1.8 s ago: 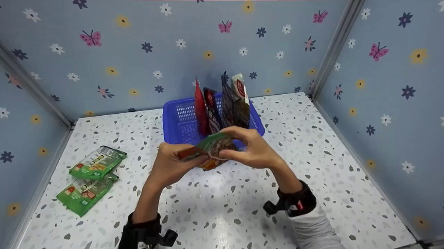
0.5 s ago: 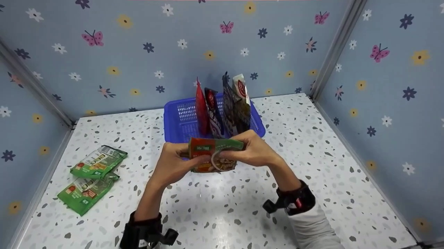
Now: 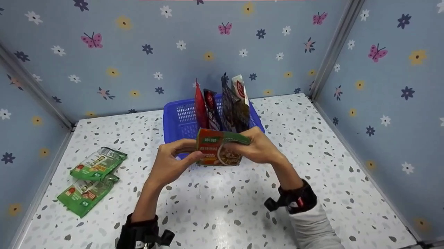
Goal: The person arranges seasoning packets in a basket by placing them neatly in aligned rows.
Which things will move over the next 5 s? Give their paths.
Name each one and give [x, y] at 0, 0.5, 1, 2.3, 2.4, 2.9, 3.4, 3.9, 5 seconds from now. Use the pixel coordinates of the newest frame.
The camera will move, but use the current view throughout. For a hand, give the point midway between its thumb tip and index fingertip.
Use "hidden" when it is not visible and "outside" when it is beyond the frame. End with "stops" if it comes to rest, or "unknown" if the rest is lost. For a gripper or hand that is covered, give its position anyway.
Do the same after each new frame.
orange and green seasoning packet: [220, 147] [233, 128] [232, 126] [211, 122] [207, 122] [200, 130] stops
left hand: [197, 147] [190, 144] [189, 147] [200, 155] stops
right hand: [223, 146] [233, 125] [234, 125] [210, 122] [206, 122] [201, 129] [201, 129] [205, 135] [206, 135]

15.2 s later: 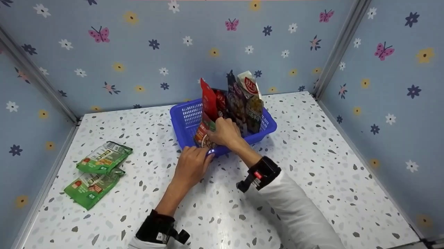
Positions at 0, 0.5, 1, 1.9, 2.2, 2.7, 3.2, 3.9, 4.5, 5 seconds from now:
yellow and green seasoning packet: [105, 158] [105, 158] [105, 158] [105, 158] [105, 158] [105, 158] [109, 158] [107, 156] [114, 150] [132, 142]
left hand: [207, 149] [207, 149] [207, 149] [183, 145] [148, 143] [99, 145] [83, 155] [80, 148] [91, 134] [116, 124]
right hand: [207, 129] [214, 134] [219, 146] stops

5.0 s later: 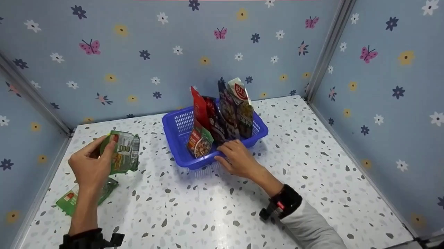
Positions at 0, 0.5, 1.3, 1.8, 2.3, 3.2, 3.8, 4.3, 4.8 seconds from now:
yellow and green seasoning packet: [121, 152] [160, 152] [192, 164] [199, 165] [209, 145] [212, 140] [202, 132] [197, 133] [211, 132]
left hand: [107, 135] [149, 137] [189, 149] [195, 151] [182, 135] [206, 145] [195, 139] [191, 138] [202, 143]
right hand: [211, 151] [211, 151] [197, 151] [196, 158] [211, 140] [216, 133] [221, 123] [212, 132] [208, 139]

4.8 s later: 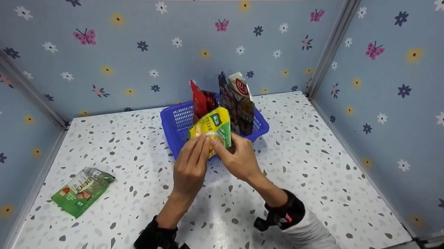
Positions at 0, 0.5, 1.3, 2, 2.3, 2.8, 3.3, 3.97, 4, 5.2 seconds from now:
yellow and green seasoning packet: [212, 130] [213, 130] [231, 118] [224, 121] [216, 126] [196, 125] [186, 134] [190, 139] stops
left hand: [202, 139] [207, 141] [190, 150] [190, 155] stops
right hand: [208, 135] [212, 134] [230, 121] [224, 124] [216, 128] [196, 126] [185, 133] [195, 138] [195, 138] [204, 140]

